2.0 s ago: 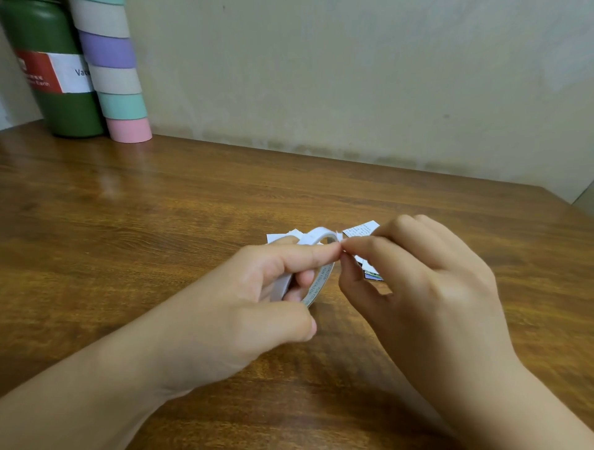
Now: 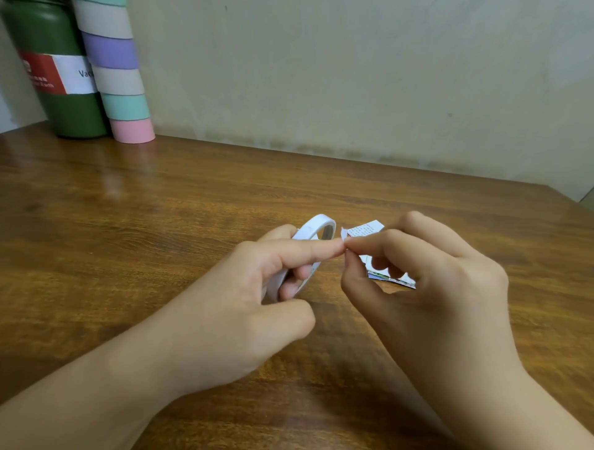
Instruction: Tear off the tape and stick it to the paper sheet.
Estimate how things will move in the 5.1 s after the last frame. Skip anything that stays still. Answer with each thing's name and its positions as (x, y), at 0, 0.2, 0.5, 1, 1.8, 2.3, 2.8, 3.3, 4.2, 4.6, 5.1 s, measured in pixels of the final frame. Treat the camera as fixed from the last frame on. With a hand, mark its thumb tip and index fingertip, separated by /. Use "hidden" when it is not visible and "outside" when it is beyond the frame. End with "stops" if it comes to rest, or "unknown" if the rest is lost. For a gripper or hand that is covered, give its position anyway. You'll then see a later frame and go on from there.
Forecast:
white double-sided tape roll: (304, 255) (304, 254) (305, 252) (304, 251) (270, 224) (242, 212) (213, 193) (209, 200) (245, 234) (264, 231) (266, 232)
small clear piece of tape: (343, 236) (344, 236) (345, 235) (346, 234) (310, 220) (286, 217) (271, 212) (263, 210) (291, 225) (313, 251) (313, 259)
white tape backing scrap: hidden hidden hidden (347, 231) (395, 233) (408, 243) hidden hidden hidden hidden hidden
printed paper sheet with two text blocks: hidden hidden hidden hidden hidden hidden (295, 250) (285, 258) (311, 332) stops
left hand: (312, 325)/(374, 241) (304, 319)/(371, 246) (323, 325)/(365, 262) (306, 316)/(374, 250) (285, 262)/(332, 229) (272, 236)/(303, 220) (254, 223)/(282, 219) (247, 222)/(276, 217) (277, 247)/(303, 236) (294, 274)/(326, 264) (293, 279)/(326, 264)

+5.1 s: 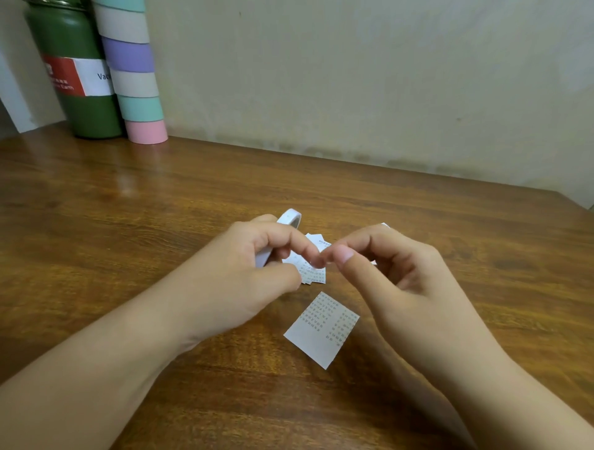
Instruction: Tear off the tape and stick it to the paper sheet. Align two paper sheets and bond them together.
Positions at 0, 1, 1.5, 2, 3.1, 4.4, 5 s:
white double-sided tape roll: (281, 232) (262, 218) (248, 242) (234, 265) stops
small clear piece of tape: (325, 259) (339, 210) (335, 234) (342, 259) (330, 307) (329, 304) (332, 309)
printed paper sheet with two text blocks: (322, 329) (322, 329) (323, 323) (329, 314) (324, 317) stops
left hand: (305, 277)/(337, 264) (284, 266)/(318, 216) (261, 224)/(291, 208) (301, 302)/(318, 313) (301, 315)/(339, 313) (310, 313)/(329, 310) (300, 317)/(332, 320)
right hand: (329, 251)/(317, 269) (354, 267)/(327, 222) (344, 286)/(321, 223) (371, 265)/(339, 259) (349, 297)/(326, 309) (357, 304)/(325, 307) (366, 304)/(326, 307)

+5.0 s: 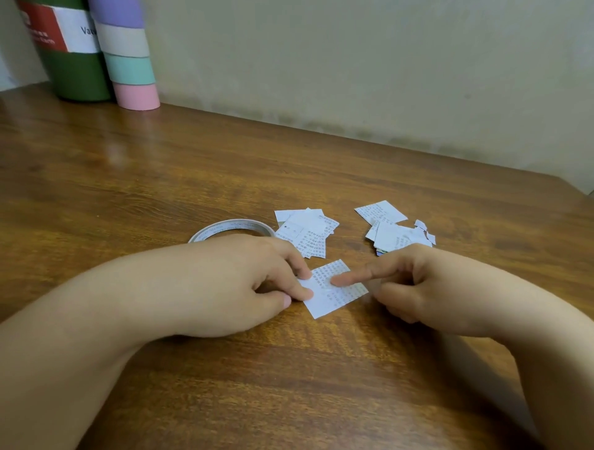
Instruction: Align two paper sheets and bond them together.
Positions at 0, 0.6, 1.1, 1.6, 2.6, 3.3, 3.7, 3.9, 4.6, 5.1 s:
printed paper sheet with two text blocks: (331, 289) (316, 290) stops
printed paper sheet: hidden hidden hidden hidden hidden (321, 245) (373, 201) (361, 271) (340, 295) (337, 295)
printed paper sheet with a picture: (302, 232) (296, 232) (293, 230) (294, 217) (339, 198) (310, 229) stops
left hand: (300, 289)/(332, 294) (304, 289)/(321, 283) (301, 284)/(321, 277) (303, 283)/(326, 273) (304, 310)/(330, 290) (304, 296)/(328, 281) (310, 314)/(343, 295) (306, 317)/(338, 302) (295, 316)/(325, 311) (295, 317)/(321, 310)
right hand: (367, 279)/(327, 280) (288, 247)/(293, 213) (294, 238)/(296, 226) (290, 207)/(303, 219) (342, 170)/(366, 192) (308, 240)/(327, 246) (390, 175)/(392, 196) (366, 248)/(378, 269) (356, 258)/(368, 285) (352, 256)/(363, 286)

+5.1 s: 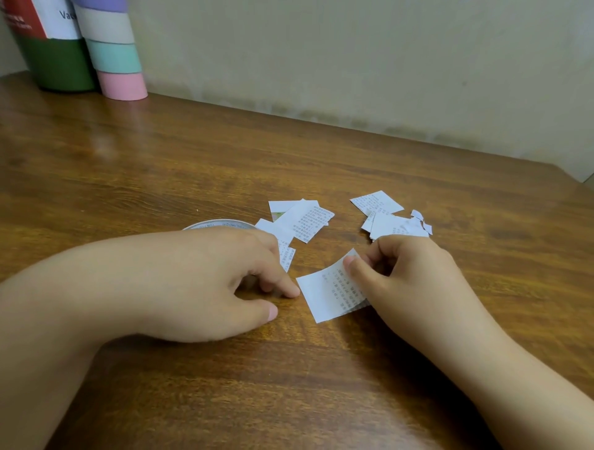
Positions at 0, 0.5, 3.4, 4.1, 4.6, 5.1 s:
white double-sided tape roll: (220, 225) (220, 225) (220, 225) (260, 218) (258, 216) (256, 216)
printed paper sheet with two text blocks: (313, 284) (313, 284) (345, 269) (333, 211) (339, 203) (338, 206)
printed paper sheet: (332, 288) (332, 287) (341, 265) (335, 223) (340, 215) (339, 216)
left hand: (290, 311)/(317, 303) (291, 312)/(316, 307) (306, 279)/(323, 281) (325, 220)/(317, 230) (321, 211)/(312, 213) (311, 207)/(309, 216)
right hand: (347, 248)/(359, 278) (344, 251)/(358, 277) (359, 243)/(372, 265) (366, 217)/(367, 231) (372, 214)/(376, 234) (368, 214)/(373, 234)

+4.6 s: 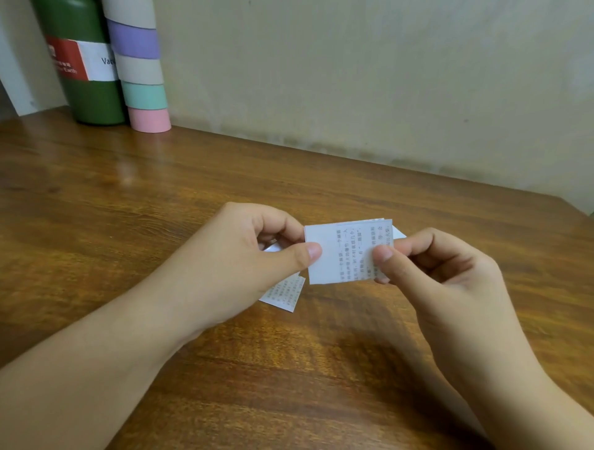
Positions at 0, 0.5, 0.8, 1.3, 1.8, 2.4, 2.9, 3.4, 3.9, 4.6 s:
white double-sided tape roll: (272, 248) (270, 247) (270, 246) (270, 244) (270, 244) (276, 204) hidden hidden hidden (273, 195)
printed paper sheet with two text blocks: (349, 251) (348, 251) (348, 251) (345, 250) (345, 250) (352, 251) (350, 235) (348, 235) (347, 237) (347, 227)
printed paper sheet: (349, 251) (348, 252) (348, 251) (345, 250) (345, 250) (352, 251) (350, 235) (348, 235) (347, 237) (347, 227)
left hand: (331, 247)/(323, 248) (322, 243)/(320, 251) (321, 243)/(319, 254) (325, 242)/(316, 250) (328, 239)/(315, 251) (321, 255)/(338, 251) (345, 232)/(331, 240) (326, 224)/(328, 238) (327, 227)/(328, 239) (334, 228)/(328, 235)
right hand: (378, 252)/(382, 269) (375, 252)/(379, 270) (374, 250)/(376, 266) (371, 252)/(376, 263) (368, 254)/(383, 268) (386, 250)/(377, 266) (383, 241)/(377, 260) (377, 245)/(377, 261) (375, 247)/(392, 254) (389, 221)/(371, 264)

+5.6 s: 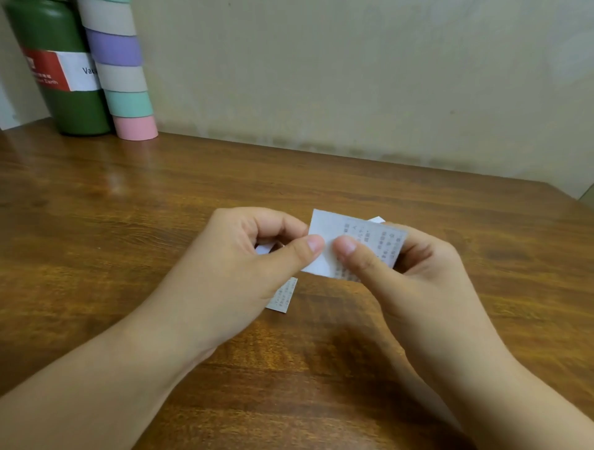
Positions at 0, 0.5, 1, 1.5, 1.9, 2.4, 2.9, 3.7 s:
white double-sided tape roll: (240, 220) (233, 230) (236, 254) (236, 256) (235, 256) (235, 256) (235, 258) (187, 247)
printed paper sheet with two text blocks: (353, 246) (330, 313) (323, 332) (330, 328) (327, 329) (330, 329) (332, 326) (395, 253)
printed paper sheet: (353, 246) (330, 313) (323, 332) (330, 328) (327, 329) (330, 329) (332, 326) (395, 253)
left hand: (347, 240)/(334, 252) (326, 286)/(308, 291) (322, 315)/(299, 303) (322, 313)/(301, 303) (322, 313)/(302, 305) (322, 315)/(302, 306) (325, 308)/(304, 299) (274, 269)/(274, 262)
right hand: (338, 244)/(323, 251) (321, 294)/(325, 307) (306, 316)/(328, 322) (322, 298)/(349, 310) (319, 312)/(345, 321) (319, 301)/(349, 311) (327, 350)/(330, 297) (396, 249)/(407, 239)

